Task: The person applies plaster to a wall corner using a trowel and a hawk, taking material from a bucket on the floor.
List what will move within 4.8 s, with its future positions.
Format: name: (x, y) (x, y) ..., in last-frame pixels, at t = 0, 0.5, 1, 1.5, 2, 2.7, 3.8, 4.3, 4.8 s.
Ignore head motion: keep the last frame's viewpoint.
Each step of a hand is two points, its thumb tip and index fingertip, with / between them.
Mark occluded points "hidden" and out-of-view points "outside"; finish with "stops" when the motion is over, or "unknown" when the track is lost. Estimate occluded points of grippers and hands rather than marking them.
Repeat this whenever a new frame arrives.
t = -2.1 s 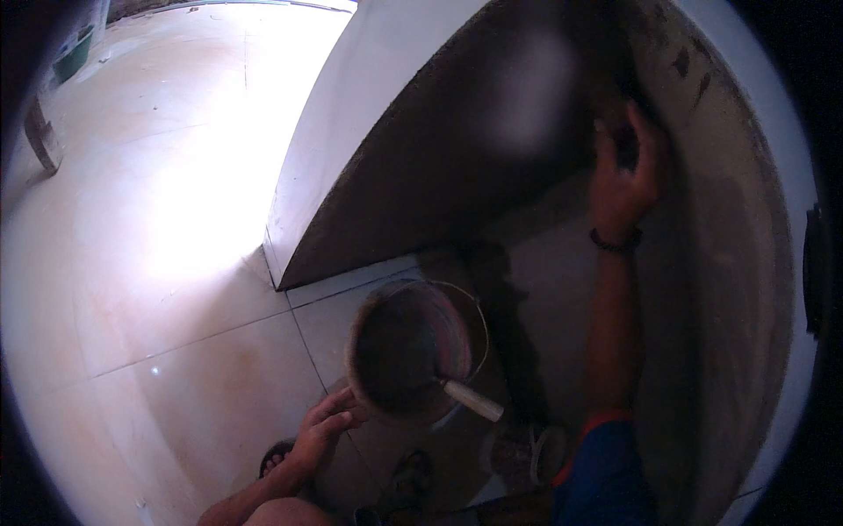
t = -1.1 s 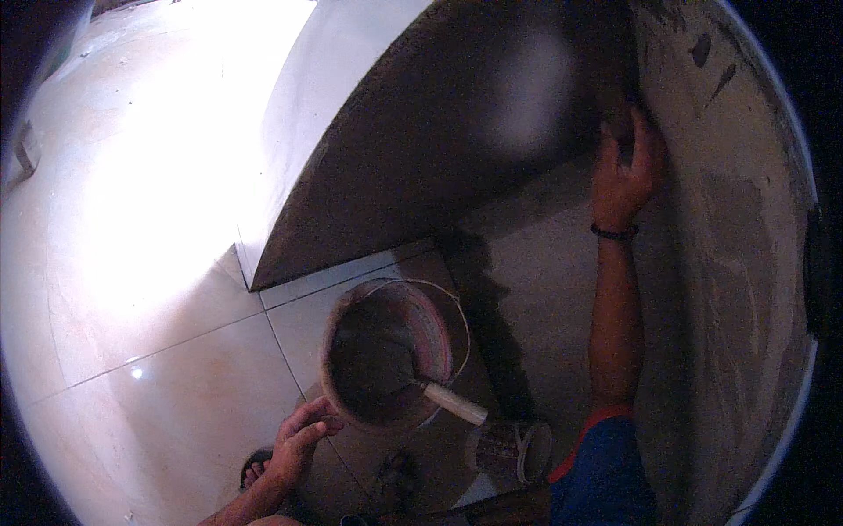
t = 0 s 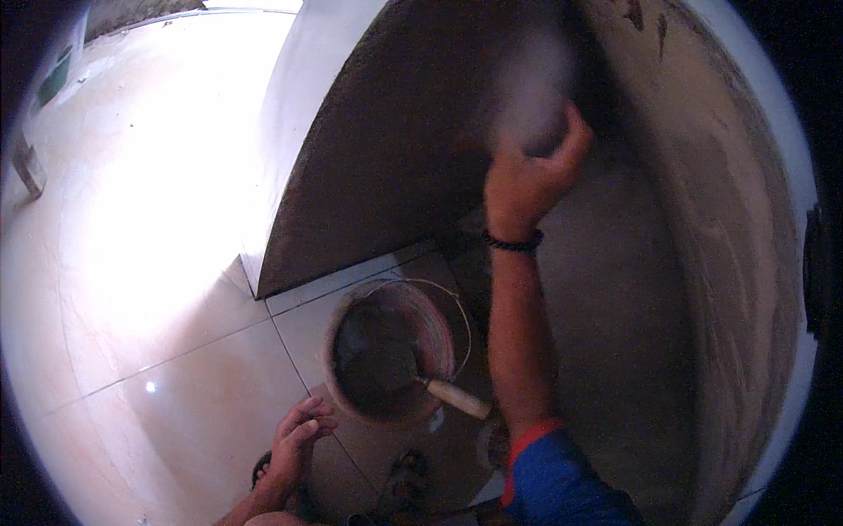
rectangular plastering float: (529, 105) (578, 141) (525, 180) (574, 171) (559, 126) (584, 179) (420, 387) (410, 389) (416, 376)
left hand: (313, 423)/(318, 402) (310, 420)/(313, 400) (313, 425)/(317, 403) (306, 428)/(310, 404) (305, 427)/(310, 404) (316, 421)/(318, 399) (334, 417)/(331, 392) (334, 418)/(332, 392) (346, 421)/(336, 387)
right hand: (509, 114)/(565, 101) (568, 146)/(596, 142) (524, 179)/(523, 180) (591, 169)/(580, 169) (537, 167)/(597, 133) (589, 192)/(608, 169) (408, 369)/(409, 368) (394, 371)/(397, 374) (414, 364)/(401, 363)

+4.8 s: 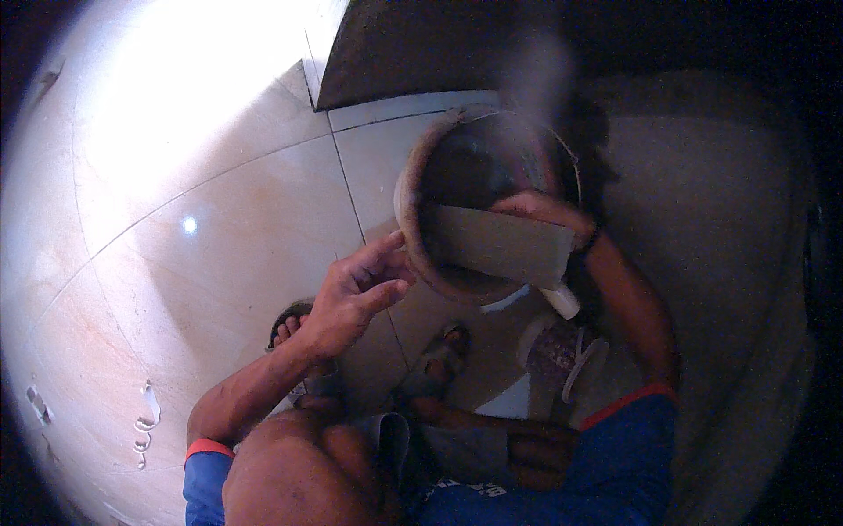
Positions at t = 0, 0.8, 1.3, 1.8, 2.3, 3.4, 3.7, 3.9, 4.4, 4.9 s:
rectangular plastering float: (498, 245) (569, 218) (705, 187) (749, 157) (754, 129) (750, 91) (718, 80) (729, 110) (745, 104) (691, 97)
left hand: (406, 286)/(400, 236) (384, 280)/(389, 238) (376, 276)/(382, 242) (370, 291)/(379, 249) (366, 289)/(376, 261) (356, 293)/(365, 244) (354, 290)/(360, 241) (357, 299)/(364, 248) stops
right hand: (500, 229)/(483, 223) (593, 219)/(562, 198) (704, 188)/(701, 141) (737, 158)/(739, 146) (757, 148)/(754, 127) (757, 93)/(760, 96) (714, 85)/(738, 88) (724, 122)/(741, 129) (746, 107)/(755, 108) (694, 101)/(709, 98)

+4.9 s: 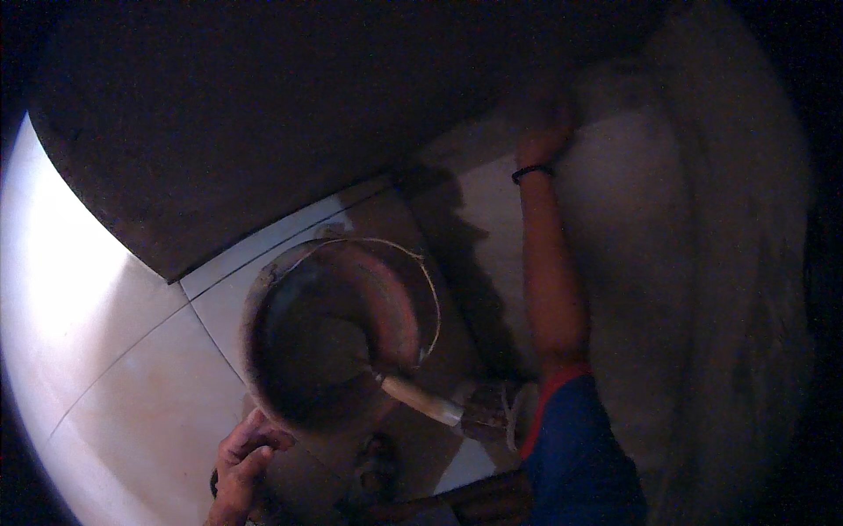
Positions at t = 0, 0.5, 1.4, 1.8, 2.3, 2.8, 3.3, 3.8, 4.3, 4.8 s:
rectangular plastering float: (533, 103) (466, 138) (601, 73) (601, 49) (587, 25) (650, 49) hidden (636, 101) hidden outside
left hand: (268, 454)/(260, 409) (272, 463)/(262, 414) (279, 459)/(268, 408) (284, 457)/(273, 405) (282, 458)/(271, 405) (286, 453)/(275, 403) stops
right hand: (538, 106)/(554, 93) (465, 142)/(482, 135) (590, 82)/(606, 76) (608, 64)/(616, 64) (604, 20)/(636, 21) (633, 88)/(709, 81) unknown

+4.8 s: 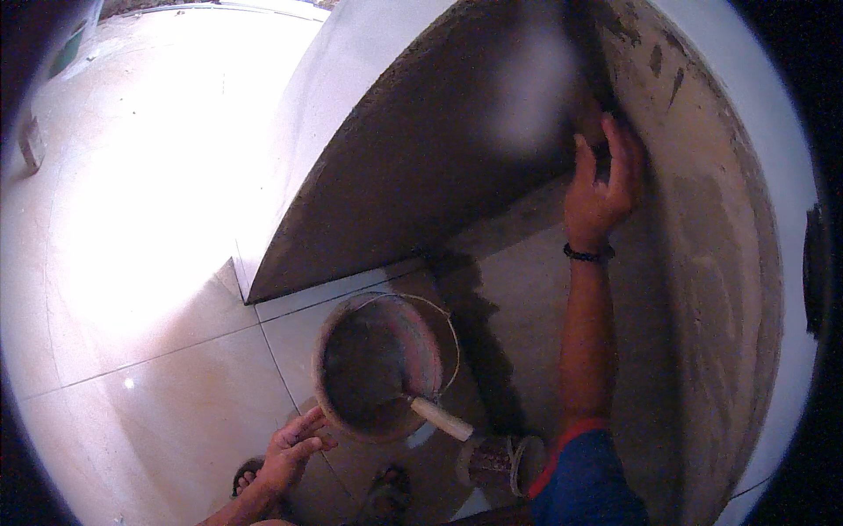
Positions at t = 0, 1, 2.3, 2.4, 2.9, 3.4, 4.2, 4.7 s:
rectangular plastering float: (573, 92) (550, 129) (569, 192) (583, 181) (555, 144) (492, 207) (591, 158) (553, 205)
left hand: (319, 441)/(320, 410) (317, 441)/(321, 411) (318, 443)/(318, 411) (319, 444)/(318, 411) (316, 444)/(318, 409) (314, 441)/(317, 410) (313, 444)/(316, 416) (293, 423)/(282, 392)
right hand: (582, 141)/(603, 121) (545, 148)/(576, 133) (577, 195)/(580, 189) (592, 183)/(590, 178) (600, 142)/(587, 139) (511, 202)/(546, 171) (587, 170)/(598, 148) (559, 197)/(569, 185)

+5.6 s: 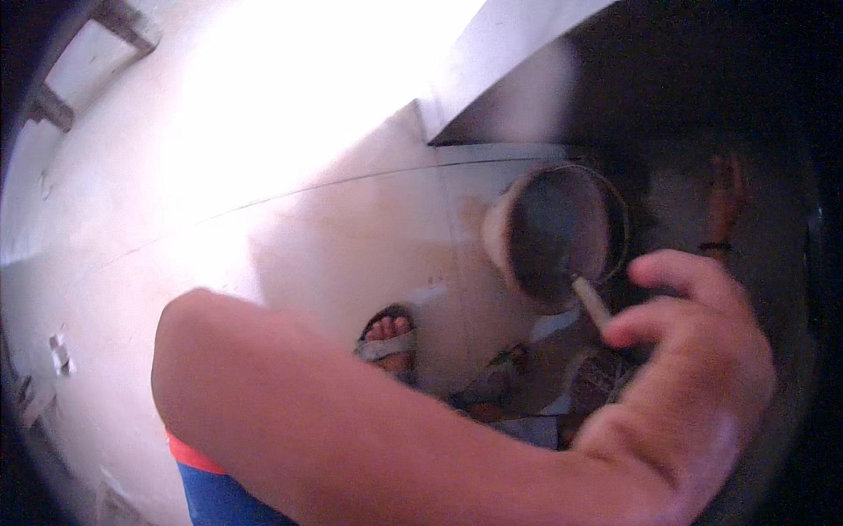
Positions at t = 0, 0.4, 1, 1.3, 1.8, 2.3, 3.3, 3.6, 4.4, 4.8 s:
rectangular plastering float: (715, 164) (714, 176) (762, 145) (771, 102) (763, 120) (740, 138) (574, 136) (533, 153) (714, 107) (732, 43)
left hand: (709, 409)/(737, 367) (707, 439)/(751, 387) (418, 294)/(422, 270) (450, 298)/(453, 275) (447, 305)/(447, 284) (271, 280)/(253, 255) (227, 340)/(196, 334) stops
right hand: (704, 164)/(718, 155) (714, 175)/(721, 160) (750, 158)/(770, 140) unknown

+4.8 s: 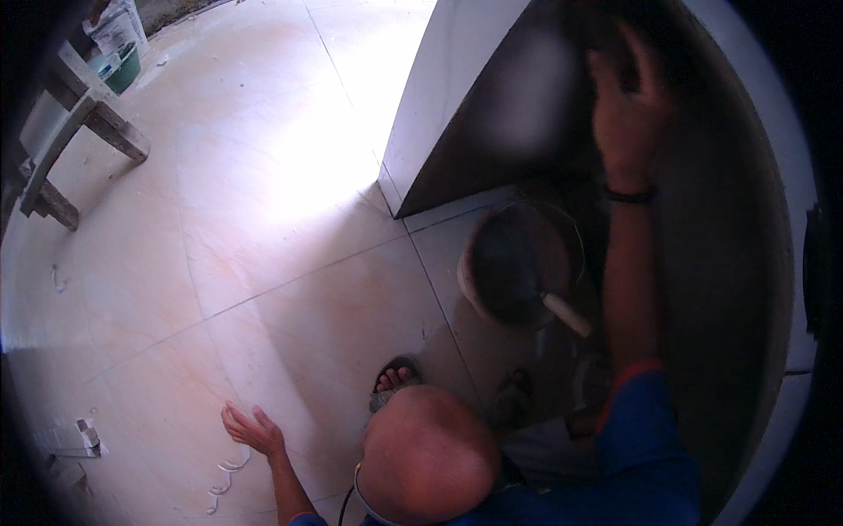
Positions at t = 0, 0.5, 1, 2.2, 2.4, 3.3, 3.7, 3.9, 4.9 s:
rectangular plastering float: (599, 33) (383, 191) (525, 216) (484, 265) (440, 280) (404, 281) (414, 295) (424, 296) (426, 315)
wooden-handled trowel: (545, 299) (545, 299) (545, 299) hidden hidden (585, 302) (625, 303) (631, 287) (617, 275)
left hand: (254, 407)/(226, 404) (251, 406)/(224, 403) (258, 392)/(232, 388) (422, 324)/(416, 298) (426, 327)/(417, 299) (385, 295)/(398, 275) (394, 307)/(408, 288) (404, 307)/(414, 290) (407, 325)/(414, 309)
right hand: (587, 62)/(609, 36) (396, 206)/(408, 181) (542, 203)/(535, 180) (504, 254)/(474, 245) (474, 264)/(442, 251) (596, 323)/(604, 308) (638, 322)/(638, 303) (641, 303)/(638, 284) (628, 272)/(618, 267)

